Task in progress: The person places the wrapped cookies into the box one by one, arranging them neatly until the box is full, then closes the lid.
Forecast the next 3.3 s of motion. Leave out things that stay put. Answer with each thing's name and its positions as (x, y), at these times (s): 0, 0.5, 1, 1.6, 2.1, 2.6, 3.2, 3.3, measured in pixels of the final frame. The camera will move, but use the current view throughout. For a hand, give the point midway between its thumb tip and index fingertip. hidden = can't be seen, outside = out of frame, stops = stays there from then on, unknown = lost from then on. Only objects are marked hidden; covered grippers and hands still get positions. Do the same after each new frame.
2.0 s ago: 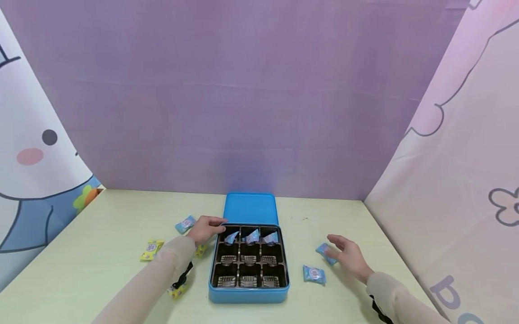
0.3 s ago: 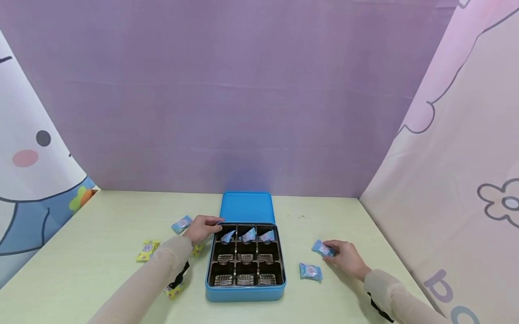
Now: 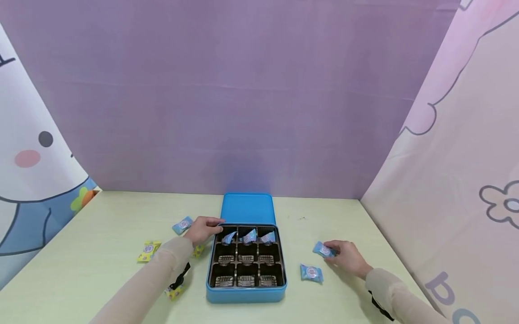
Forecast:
blue wrapped cookie: (324, 250) (320, 242) (312, 236) (305, 232) (295, 231) (285, 226) (268, 229) (266, 229)
right hand: (323, 253) (319, 244) (310, 237) (304, 233) (293, 232) (283, 228) (267, 231) (264, 232)

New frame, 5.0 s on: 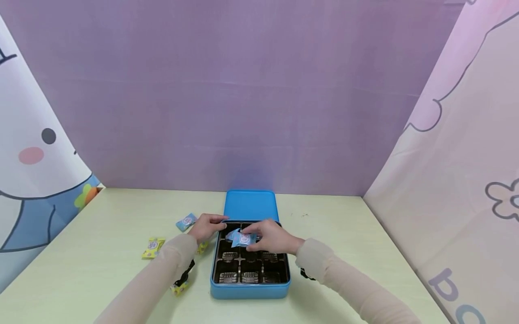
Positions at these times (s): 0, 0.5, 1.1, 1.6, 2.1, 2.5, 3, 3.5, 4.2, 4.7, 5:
blue wrapped cookie: (243, 239) (239, 246) (234, 249) (233, 249) stops
right hand: (241, 242) (235, 249) (230, 253) (228, 254) (227, 254) (227, 253) (227, 252) (236, 244) (267, 236) (285, 242) (293, 247)

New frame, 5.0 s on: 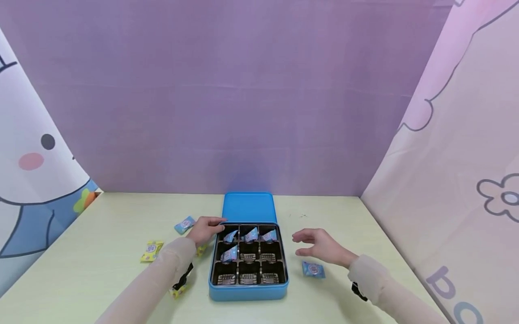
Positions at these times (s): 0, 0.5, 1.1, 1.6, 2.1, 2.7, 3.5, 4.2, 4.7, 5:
blue wrapped cookie: (314, 269) (314, 269) (314, 269) (314, 269) (314, 269) (313, 268) (312, 266) (307, 256) (306, 247) (305, 241)
right hand: (291, 247) (301, 252) (305, 262) (308, 270) (309, 272) (309, 272) (308, 269) (304, 258) (303, 249) (301, 243)

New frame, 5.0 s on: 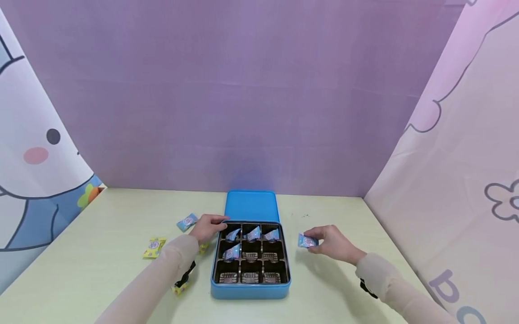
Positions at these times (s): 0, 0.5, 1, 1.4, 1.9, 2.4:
blue wrapped cookie: (308, 241) (302, 236) (296, 234) (289, 232) (281, 232) (273, 235)
right hand: (304, 243) (298, 238) (291, 236) (284, 235) (277, 234) (269, 236)

